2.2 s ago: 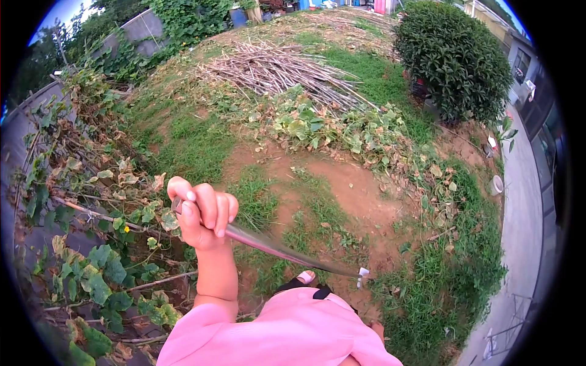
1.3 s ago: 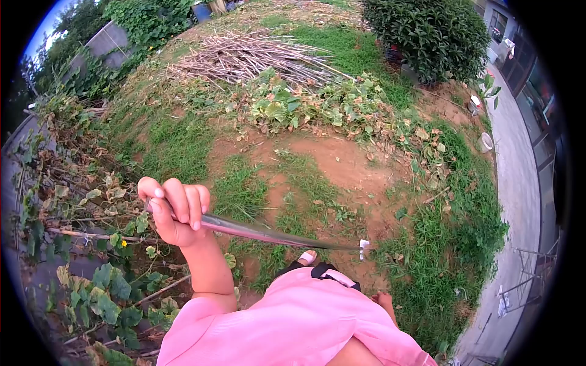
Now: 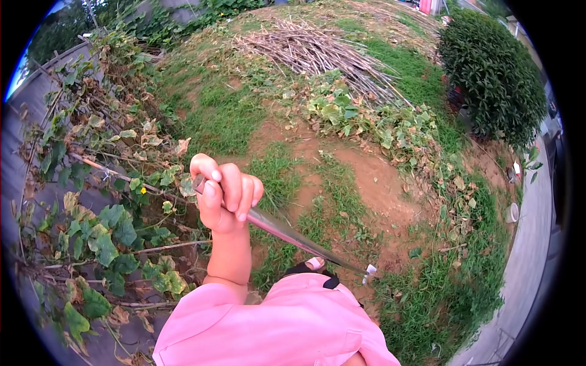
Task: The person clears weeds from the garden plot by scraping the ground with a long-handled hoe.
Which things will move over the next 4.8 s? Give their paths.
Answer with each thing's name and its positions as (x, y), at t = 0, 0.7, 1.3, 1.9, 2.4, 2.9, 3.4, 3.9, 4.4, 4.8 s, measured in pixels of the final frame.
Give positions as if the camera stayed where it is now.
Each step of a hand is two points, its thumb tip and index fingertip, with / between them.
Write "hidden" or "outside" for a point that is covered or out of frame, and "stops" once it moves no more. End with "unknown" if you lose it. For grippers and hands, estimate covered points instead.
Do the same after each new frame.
long-handled metal hoe: (288, 236) (299, 241) (314, 245) (350, 253) (360, 253) (354, 252) (351, 248) (347, 241) (353, 251) (362, 258)
left hand: (204, 185)/(214, 177) (212, 179)/(223, 176) (213, 178)/(222, 176) (222, 182)/(237, 178) (241, 176)/(256, 175) (238, 175)/(251, 173) (241, 173)/(257, 175) (233, 174)/(256, 174) (236, 178)/(254, 179) (253, 176)/(268, 181)

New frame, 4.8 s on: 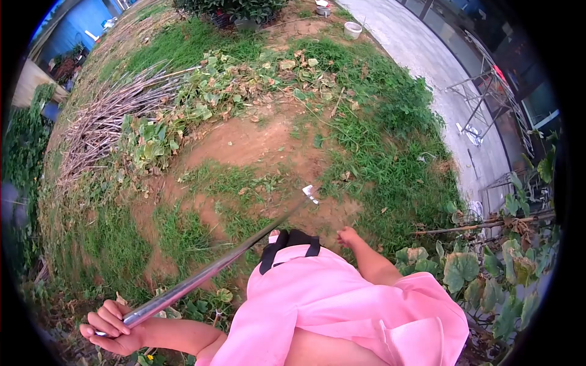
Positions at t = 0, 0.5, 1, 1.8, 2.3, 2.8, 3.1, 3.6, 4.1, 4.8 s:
long-handled metal hoe: (211, 272) (209, 274) (204, 279) (198, 283) (197, 285) (192, 288) (183, 295) (173, 302) (161, 310) (160, 310)
left hand: (92, 338)/(96, 333) (93, 340)/(96, 334) (93, 342)/(96, 335) (96, 345)/(98, 338) (97, 346)/(97, 338) (96, 346)/(96, 339) (93, 346)/(94, 339) stops

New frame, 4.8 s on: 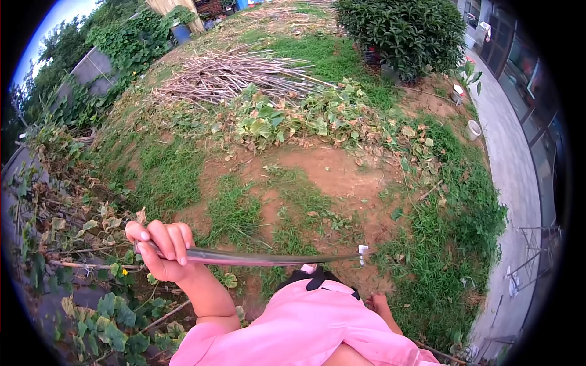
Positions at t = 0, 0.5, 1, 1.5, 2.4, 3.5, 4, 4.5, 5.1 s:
long-handled metal hoe: (261, 261) (264, 261) (261, 264) (266, 265) (261, 267) hidden (241, 267) (235, 271) (247, 272)

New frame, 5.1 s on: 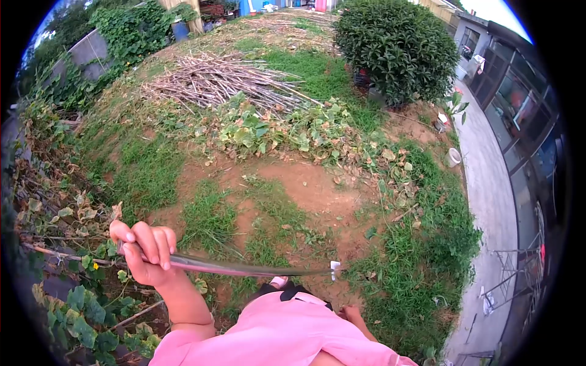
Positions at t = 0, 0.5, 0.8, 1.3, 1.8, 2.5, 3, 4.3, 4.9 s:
long-handled metal hoe: (238, 270) (244, 269) (246, 267) (237, 265) (205, 270) (198, 272) (195, 272) (215, 282) (218, 277)
left hand: (122, 245)/(131, 240) (123, 244)/(133, 240) (124, 244)/(135, 240) (125, 246)/(136, 240) (121, 250)/(130, 243) (121, 250)/(128, 243) (117, 255)/(126, 247) (122, 263)/(130, 257) (124, 259)/(133, 254)

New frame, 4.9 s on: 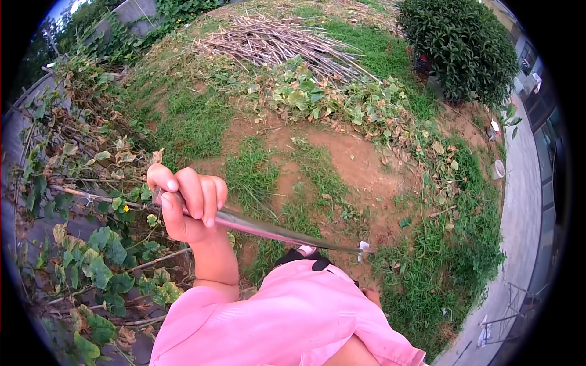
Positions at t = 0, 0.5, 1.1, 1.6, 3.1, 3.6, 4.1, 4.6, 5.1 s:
long-handled metal hoe: (268, 231) (277, 227) (280, 226) (284, 227) (290, 235) (357, 239) (413, 238) (319, 231) (312, 220)
right hand: (364, 289)/(365, 288) (363, 290)/(364, 290) (361, 286)/(360, 287) (442, 229)/(444, 214) unknown

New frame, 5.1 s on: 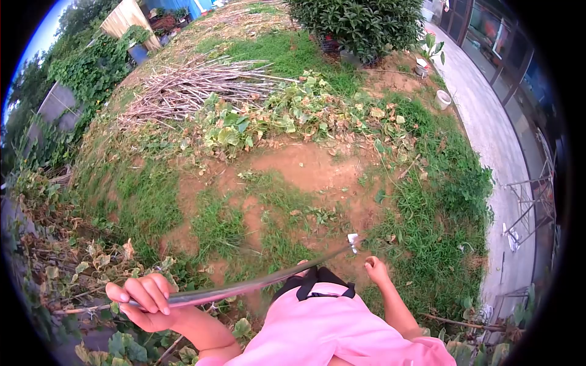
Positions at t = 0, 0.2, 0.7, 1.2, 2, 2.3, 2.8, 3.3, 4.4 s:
long-handled metal hoe: (245, 287) (257, 280) (264, 281) (249, 285) (231, 293) (229, 291) (271, 282) (286, 281) (307, 282)
left hand: (120, 306)/(128, 299) (124, 301)/(129, 292) (124, 301)/(131, 291) (123, 305)/(127, 297) (119, 309)/(125, 301) (120, 308)/(125, 299) (123, 305)/(129, 297) (128, 302)/(137, 298) (125, 304)/(138, 305)
right hand: (367, 264)/(368, 260) (367, 305)/(368, 306) (374, 272)/(373, 272) (370, 289)/(370, 289) (371, 283)/(370, 283) (370, 283)/(370, 282) (368, 285)/(368, 285) stops

